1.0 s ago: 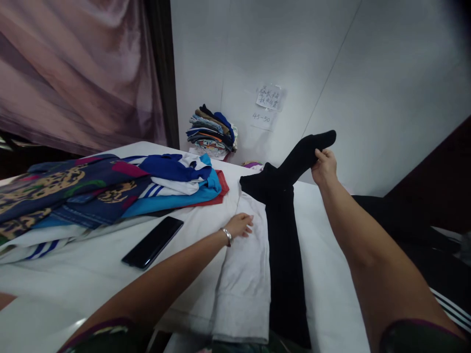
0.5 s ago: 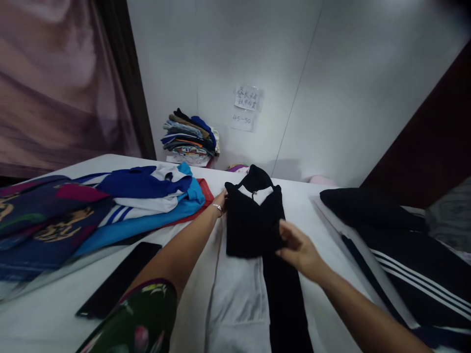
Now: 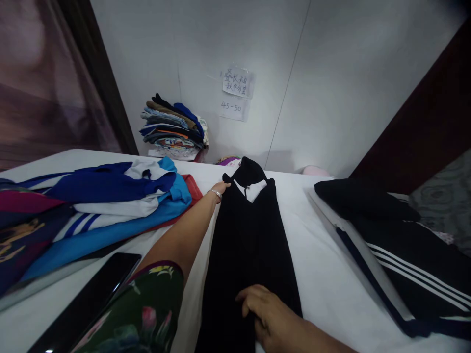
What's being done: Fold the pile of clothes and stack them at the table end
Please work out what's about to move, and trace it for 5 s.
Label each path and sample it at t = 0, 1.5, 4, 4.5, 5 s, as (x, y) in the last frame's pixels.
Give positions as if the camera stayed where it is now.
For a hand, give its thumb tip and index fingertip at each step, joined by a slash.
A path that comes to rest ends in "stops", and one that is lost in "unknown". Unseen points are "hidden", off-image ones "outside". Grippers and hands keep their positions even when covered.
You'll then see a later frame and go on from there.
black and white hooded jacket: (249, 255) (252, 263) (192, 268) (203, 274) (198, 270)
left hand: (230, 179)/(232, 181) (228, 261)/(221, 244) unknown
right hand: (261, 333)/(238, 321) (288, 298)/(281, 268) (298, 218)/(299, 218) (338, 253)/(334, 247) (329, 219)/(324, 218)

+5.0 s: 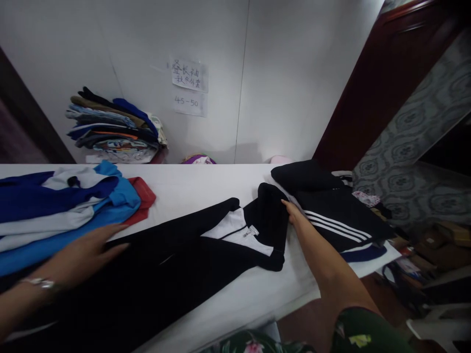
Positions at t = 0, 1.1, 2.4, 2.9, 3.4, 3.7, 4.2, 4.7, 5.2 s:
black and white hooded jacket: (155, 273) (156, 278) (146, 280) (147, 281) (147, 281) (149, 279) stops
right hand: (280, 199)/(277, 199) (212, 287)/(204, 262) (268, 250)/(262, 243) (262, 261)/(259, 242) (246, 262)/(241, 245) (254, 244)/(251, 234) (266, 258)/(266, 239) (270, 253)/(261, 240) (269, 262)/(257, 239)

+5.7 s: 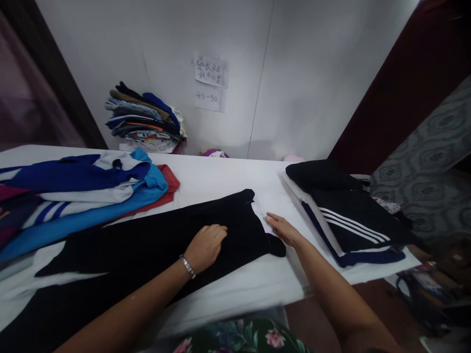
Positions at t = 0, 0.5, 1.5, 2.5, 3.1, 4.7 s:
black and white hooded jacket: (177, 251) (213, 247) (219, 245) (217, 245) (212, 245) (211, 243)
left hand: (216, 242)/(227, 240) (241, 243)/(247, 224) (249, 216)/(244, 219) (243, 224)/(240, 228) (253, 238)/(249, 223) (234, 226)/(245, 219)
right hand: (265, 217)/(263, 213) (285, 211)/(284, 207) (268, 222)/(264, 207) (262, 217)/(257, 205) (265, 208)/(266, 195) (307, 241)/(305, 239)

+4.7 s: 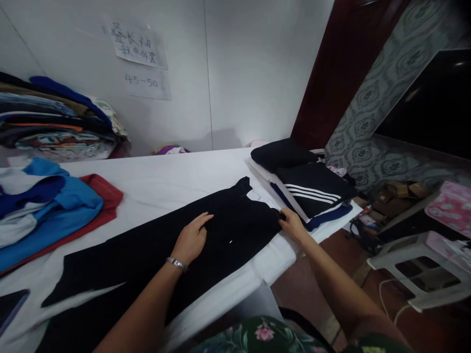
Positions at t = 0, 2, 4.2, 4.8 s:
black and white hooded jacket: (177, 255) (199, 253) (182, 246) (170, 249)
left hand: (201, 227)/(213, 216) (85, 288)/(55, 284) (206, 230)/(205, 219) (204, 228)/(205, 218)

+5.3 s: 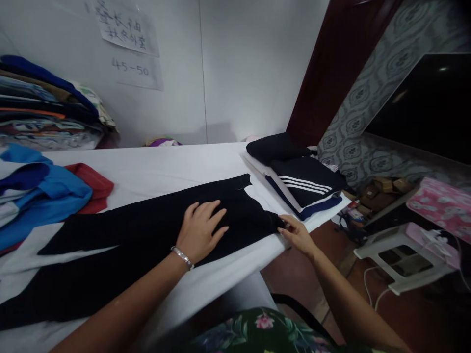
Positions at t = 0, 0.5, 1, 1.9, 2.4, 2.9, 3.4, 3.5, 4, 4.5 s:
left hand: (224, 225)/(225, 212) (250, 224)/(251, 204) (237, 204)/(244, 203) (216, 215)/(209, 204) (195, 207)/(189, 214) (182, 185)/(188, 186) (166, 192)/(178, 196) (171, 200)/(179, 206) (194, 214)/(192, 197) (201, 206)/(202, 205)
right hand: (280, 228)/(277, 218) (274, 215)/(276, 212) (270, 227)/(269, 214) (250, 223)/(247, 208) (234, 227)/(224, 213) (230, 216)/(223, 213) (231, 201)/(229, 197) (232, 198)/(231, 194) (245, 192)/(243, 188) (221, 221)/(214, 219)

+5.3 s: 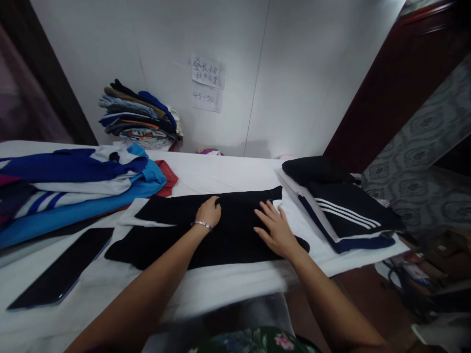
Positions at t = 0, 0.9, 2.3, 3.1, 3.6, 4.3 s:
black and white hooded jacket: (213, 229) (210, 230) (206, 229) (224, 235) (229, 232) (223, 229)
left hand: (219, 204)/(220, 197) (242, 213)/(237, 202) (242, 212)/(238, 201) (244, 216)/(239, 204) (239, 220)/(236, 206) (144, 212)/(133, 209)
right hand: (256, 230)/(253, 212) (264, 198)/(267, 191) (305, 240)/(302, 231) (296, 242)/(294, 235) (262, 233)/(260, 218) (256, 218)/(254, 203)

